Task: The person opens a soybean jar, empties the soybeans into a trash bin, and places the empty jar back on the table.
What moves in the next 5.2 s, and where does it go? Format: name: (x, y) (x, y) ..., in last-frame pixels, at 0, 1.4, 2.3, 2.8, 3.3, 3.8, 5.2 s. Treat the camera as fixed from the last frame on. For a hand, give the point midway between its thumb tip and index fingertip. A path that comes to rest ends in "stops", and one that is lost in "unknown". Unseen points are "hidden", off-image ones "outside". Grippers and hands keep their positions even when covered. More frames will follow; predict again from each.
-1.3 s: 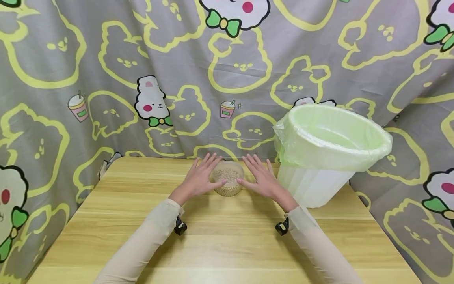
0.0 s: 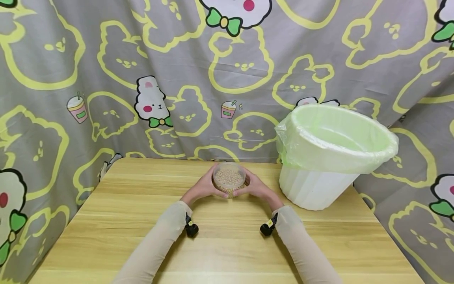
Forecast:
clear plastic soybean jar: (229, 181) (233, 164) (233, 163) (233, 166) (233, 164) (230, 165) (225, 170)
round translucent lid: (229, 176) (234, 158) stops
left hand: (226, 180) (232, 164) (232, 164) (232, 167) (233, 166) (230, 166) (227, 170)
right hand: (234, 179) (241, 164) (236, 157) (237, 160) stops

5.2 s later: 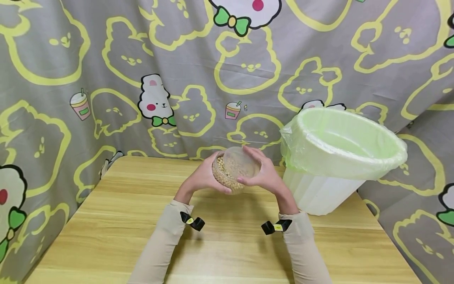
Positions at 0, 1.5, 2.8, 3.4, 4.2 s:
clear plastic soybean jar: (229, 172) (211, 157) (210, 157) (212, 155) (247, 120)
round translucent lid: (240, 163) (247, 199) (251, 202) stops
left hand: (230, 172) (209, 157) (208, 158) (210, 156) (246, 118)
right hand: (241, 164) (247, 195) (252, 169) (317, 137) (312, 147)

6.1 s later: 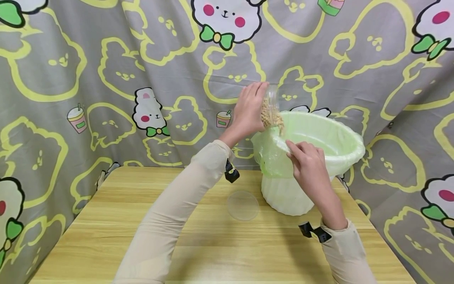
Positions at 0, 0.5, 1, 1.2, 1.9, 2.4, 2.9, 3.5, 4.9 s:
clear plastic soybean jar: (265, 106) (268, 106) (272, 107) (273, 108) (278, 109) (279, 110) (280, 110) (281, 111) (287, 116)
left hand: (267, 105) (269, 102) (274, 103) (272, 102) (276, 100) (278, 101) (279, 98) (279, 98) (291, 104)

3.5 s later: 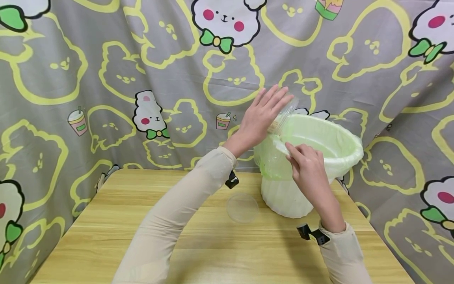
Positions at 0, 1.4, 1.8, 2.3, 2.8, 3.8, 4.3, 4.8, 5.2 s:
clear plastic soybean jar: (280, 113) (286, 118) (290, 120) (291, 121) (292, 114) (250, 115) (222, 142) (206, 167) (203, 178)
left hand: (278, 101) (289, 106) (296, 109) (297, 108) (294, 103) (250, 115) (218, 145) (203, 168) (198, 180)

